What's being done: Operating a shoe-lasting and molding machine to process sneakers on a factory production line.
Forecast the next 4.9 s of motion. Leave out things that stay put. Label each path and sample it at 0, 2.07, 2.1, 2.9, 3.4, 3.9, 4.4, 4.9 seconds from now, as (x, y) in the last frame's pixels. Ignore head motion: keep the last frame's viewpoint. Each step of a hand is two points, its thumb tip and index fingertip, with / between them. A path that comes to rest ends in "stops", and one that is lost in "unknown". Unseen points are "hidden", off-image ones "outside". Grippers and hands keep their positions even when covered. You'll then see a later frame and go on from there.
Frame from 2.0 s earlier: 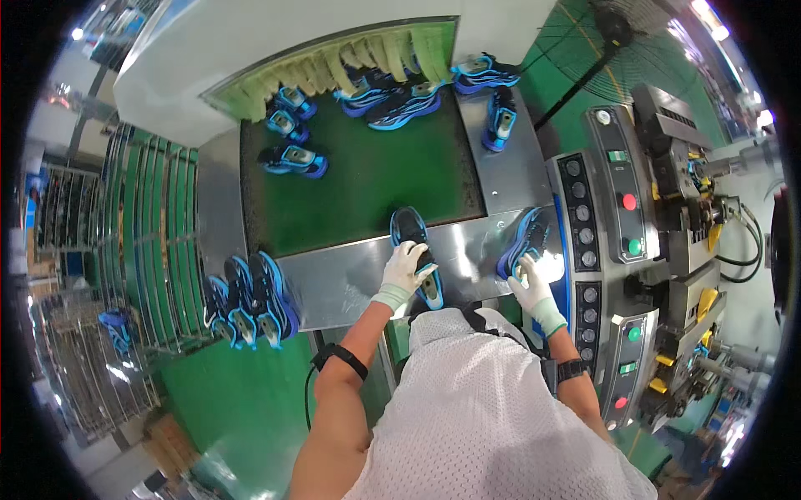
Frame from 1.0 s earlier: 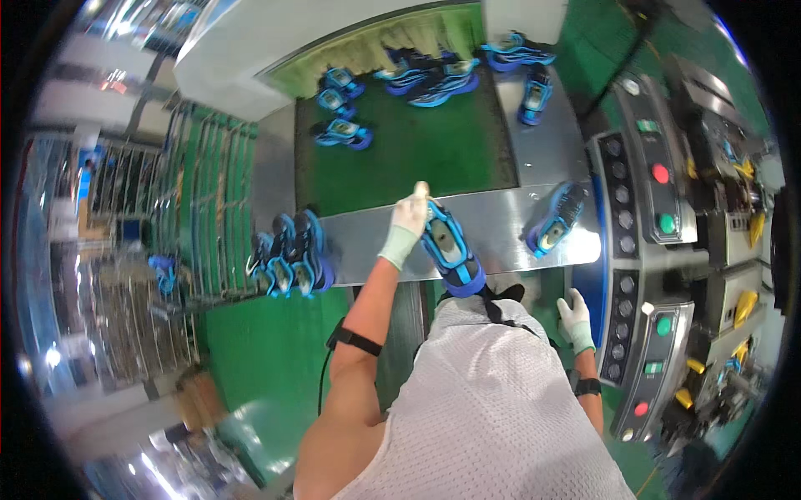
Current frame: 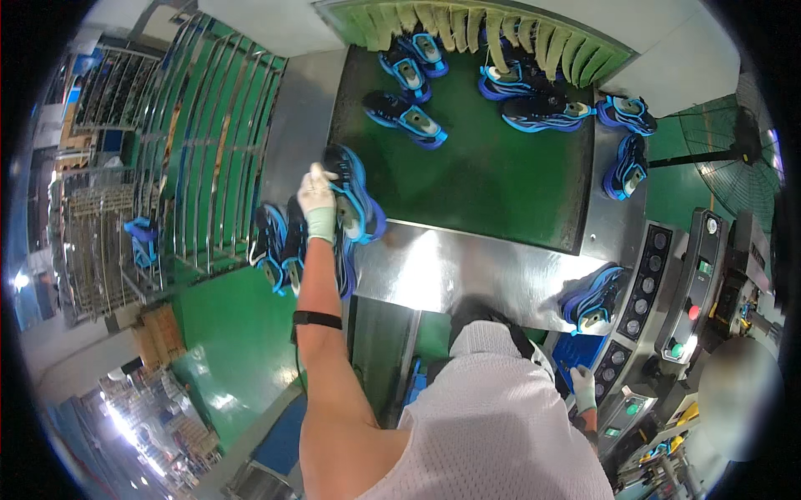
black and blue sneaker: (353, 195) (302, 156) stops
black and blue sneaker: (405, 119) (542, 288) (544, 289) (648, 424) (580, 488) (603, 486) (651, 420) (663, 427)
black and blue sneaker: hidden hidden hidden (661, 474) (663, 428) (655, 439) (597, 340) (576, 265)
left hand: (317, 167)/(330, 176) (562, 305)/(559, 291) (565, 302)/(561, 290) (615, 454)/(620, 453) (657, 434)/(676, 420) (665, 430)/(672, 418) (574, 348)/(583, 313) (558, 292)/(561, 259)
right hand: (571, 368)/(578, 365) (601, 315)/(612, 290) (596, 316)/(609, 288) (609, 432)/(610, 427) outside/(567, 483) (592, 497)/(595, 489) (656, 417)/(648, 421) (660, 424)/(667, 432)

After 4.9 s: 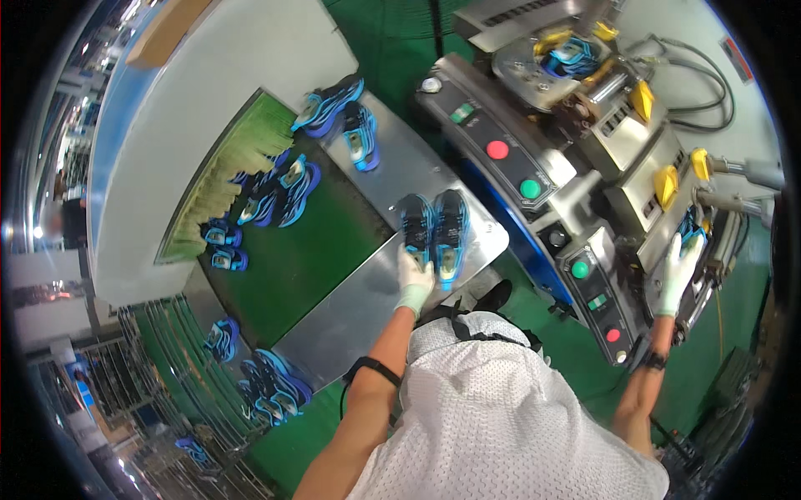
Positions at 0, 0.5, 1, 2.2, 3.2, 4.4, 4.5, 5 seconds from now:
black and blue sneaker: (690, 231) (715, 255) stops
black and blue sneaker: (416, 235) (435, 232) stops
black and blue sneaker: (298, 189) (305, 180) (331, 213) (634, 251) (592, 75) (605, 61) stops
black and blue sneaker: (571, 57) (571, 57) (571, 57) (560, 66) (368, 283) (368, 284) (368, 284) (379, 288)
left hand: (431, 264)/(405, 243) (314, 188)/(290, 180) (324, 206)/(312, 202) (574, 68)/(559, 41) (366, 287)/(346, 292) (382, 279)/(358, 271) (392, 278)/(371, 263) (398, 326)/(376, 319)
right hand: (679, 236)/(698, 231) (572, 310)/(601, 286) (485, 309)/(507, 284) (623, 308)/(618, 259) (582, 76)/(589, 82) (475, 228)/(494, 194) (459, 240)/(473, 207) (488, 284)/(491, 255)

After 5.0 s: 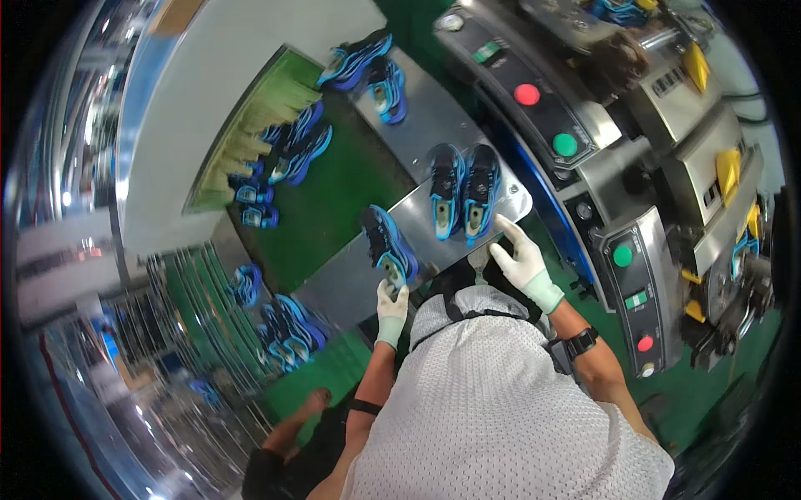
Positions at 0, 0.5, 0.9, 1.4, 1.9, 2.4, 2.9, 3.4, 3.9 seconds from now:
black and blue sneaker: (444, 190) (444, 190) (445, 192) (443, 193) (439, 204) (440, 212) (437, 257) (560, 440) outside
black and blue sneaker: (390, 247) (373, 248) (369, 243) (374, 240) (373, 239) (370, 227) (401, 223) (537, 357) outside
left hand: (405, 287)/(385, 279) (398, 267)/(376, 247) (387, 255)/(390, 245) (387, 251)/(391, 242) (382, 237)/(387, 229) (388, 231)/(392, 220) (387, 226)/(376, 212) (503, 328)/(525, 305) (565, 491)/(583, 495)
right hand: (494, 250)/(499, 220) (448, 206)/(449, 181) (459, 187)/(456, 181) (454, 189)/(452, 184) (448, 203)/(447, 198) (429, 233)/(463, 216) (417, 275)/(429, 280) (536, 444)/(550, 428) outside

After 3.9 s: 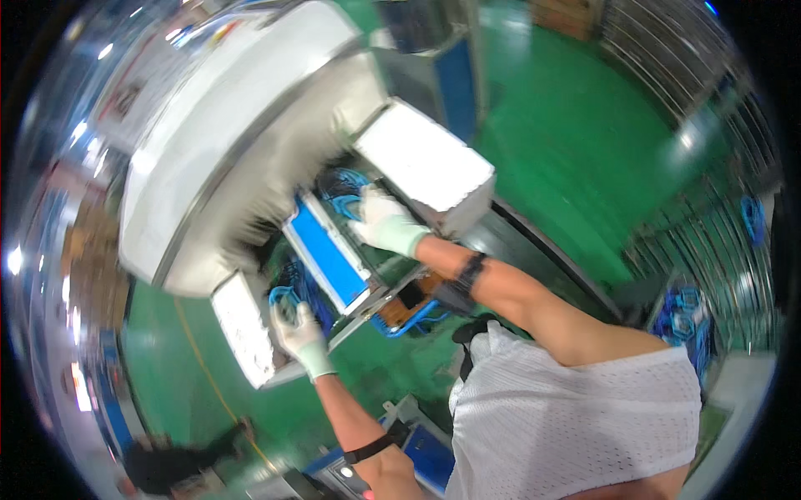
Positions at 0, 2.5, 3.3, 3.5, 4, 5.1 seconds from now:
black and blue sneaker: (350, 196) hidden hidden hidden (334, 166) (334, 166)
black and blue sneaker: (298, 297) hidden hidden hidden (272, 250) (272, 250)
black and blue sneaker: (665, 429) (665, 429) (664, 412) (657, 421) outside outside
left hand: (304, 311)/(273, 307) (579, 379)/(577, 373) (669, 412)/(672, 408) (666, 416)/(667, 410) outside outside
right hand: (350, 227)/(364, 187) outside (511, 460)/(502, 458) (532, 471)/(524, 470) outside outside/(319, 495)

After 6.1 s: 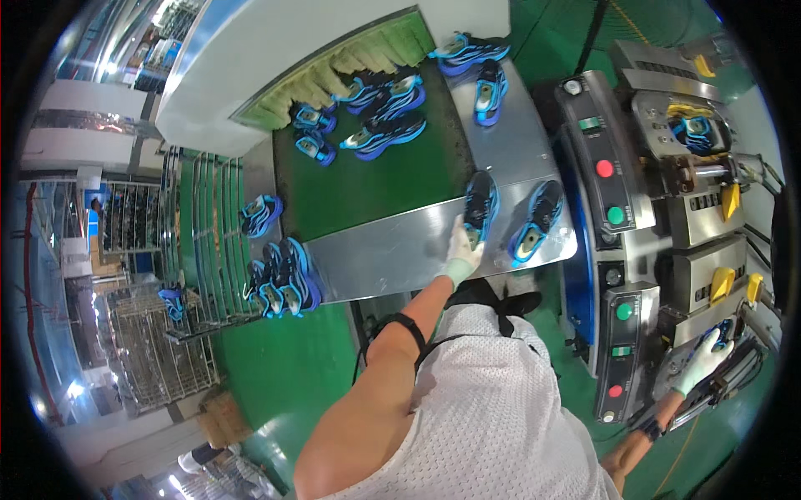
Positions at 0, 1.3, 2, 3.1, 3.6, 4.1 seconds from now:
black and blue sneaker: (478, 210) (500, 214) stops
black and blue sneaker: (718, 337) (729, 385) stops
left hand: (482, 244)/(459, 216) (279, 336)/(273, 335) (434, 416)/(438, 429) unknown
right hand: (717, 328)/(731, 337) (356, 228)/(351, 224) (441, 247)/(436, 242) (469, 233)/(460, 224) (500, 240)/(494, 233) (497, 247)/(496, 236)

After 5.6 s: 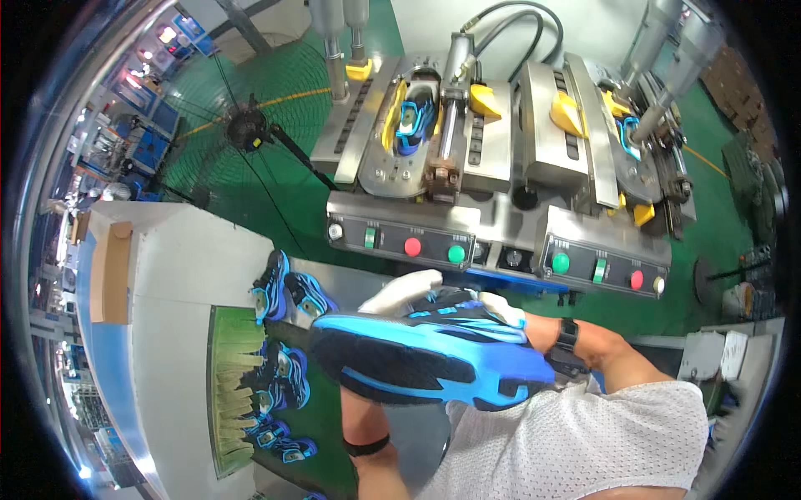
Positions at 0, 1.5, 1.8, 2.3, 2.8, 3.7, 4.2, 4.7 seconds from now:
black and blue sneaker: (414, 120) (377, 401) (393, 403) (389, 397) stops
black and blue sneaker: (432, 356) (406, 113) (400, 115) (402, 129) (420, 119) hidden hidden hidden
left hand: (413, 316)/(405, 264) (380, 410)/(360, 424) (412, 410)/(391, 422) (408, 403)/(382, 412) (410, 388)/(386, 399) (398, 401)/(386, 390) (387, 390)/(387, 382) (386, 390)/(384, 381)
right hand: (466, 309)/(438, 310) (417, 103)/(423, 109) (411, 118)/(423, 116) (415, 121)/(423, 123) (421, 100)/(425, 99) (429, 371)/(410, 357) (410, 365)/(401, 361) (407, 364)/(398, 361)

